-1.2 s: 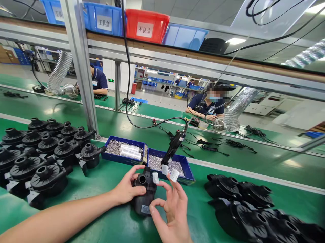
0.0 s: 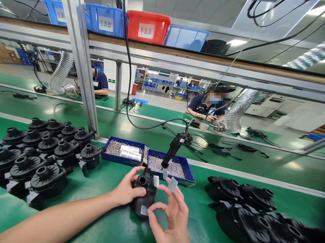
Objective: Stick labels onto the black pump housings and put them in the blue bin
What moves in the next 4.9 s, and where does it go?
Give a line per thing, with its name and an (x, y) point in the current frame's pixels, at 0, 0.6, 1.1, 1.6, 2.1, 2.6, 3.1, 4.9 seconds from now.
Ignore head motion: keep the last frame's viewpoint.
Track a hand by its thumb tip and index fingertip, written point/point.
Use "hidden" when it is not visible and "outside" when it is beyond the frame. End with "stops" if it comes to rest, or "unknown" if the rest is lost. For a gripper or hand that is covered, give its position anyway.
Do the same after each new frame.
black pump housing: (144, 194) (144, 201) hidden hidden hidden hidden hidden hidden
black pump housing: (240, 224) (240, 224) (244, 226) (191, 221) (157, 190) (158, 192) (158, 191) hidden
black pump housing: (223, 190) (223, 190) (223, 190) (223, 190) (223, 190) (223, 190) (223, 190) (213, 190)
small silver label: (144, 211) (143, 219) hidden hidden hidden hidden hidden hidden
small silver label: (156, 181) (169, 167) (184, 174) (204, 184) (176, 189) (163, 208) (162, 209) hidden
small silver label: (165, 174) (175, 171) (199, 175) (236, 180) (187, 166) (170, 174) (168, 175) (279, 174)
small silver label: (173, 184) (181, 174) (209, 180) (252, 188) (204, 168) (187, 178) (185, 177) (317, 196)
left hand: (146, 192)/(145, 170) (145, 203)/(145, 171) unknown
right hand: (154, 207)/(171, 191) (147, 211)/(171, 176) (246, 204)/(300, 207) (205, 207)/(236, 189) (193, 190)/(201, 174) (176, 204)/(185, 183) (173, 203)/(183, 183) (227, 181)/(287, 188)

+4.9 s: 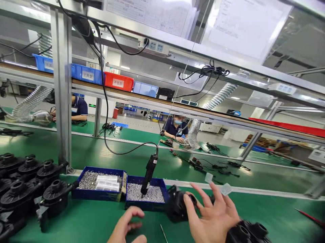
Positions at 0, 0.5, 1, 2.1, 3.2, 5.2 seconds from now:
black pump housing: (179, 205) (154, 210) (131, 215) (132, 213) (141, 228) hidden
small silver label: (209, 178) hidden hidden (136, 228) hidden hidden
small silver label: (226, 190) hidden hidden (150, 190) hidden outside

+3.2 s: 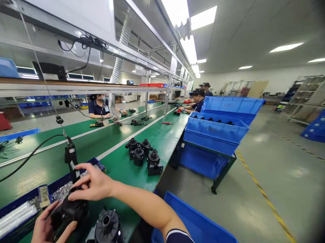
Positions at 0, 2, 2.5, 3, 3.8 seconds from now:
black pump housing: (154, 163) (147, 168) (55, 216) (62, 215) (62, 213)
small silver label: hidden (163, 153) (64, 175) (79, 192) (72, 223)
right hand: (67, 207)/(76, 167) (145, 170)/(161, 154) (80, 206)/(71, 177) (80, 192)/(82, 185) (70, 216)/(84, 215)

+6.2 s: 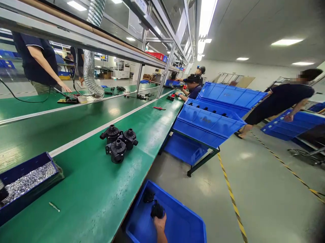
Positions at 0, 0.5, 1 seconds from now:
black pump housing: (157, 211) (152, 200) hidden
right hand: (156, 202)/(158, 202) (157, 189)/(157, 191) outside

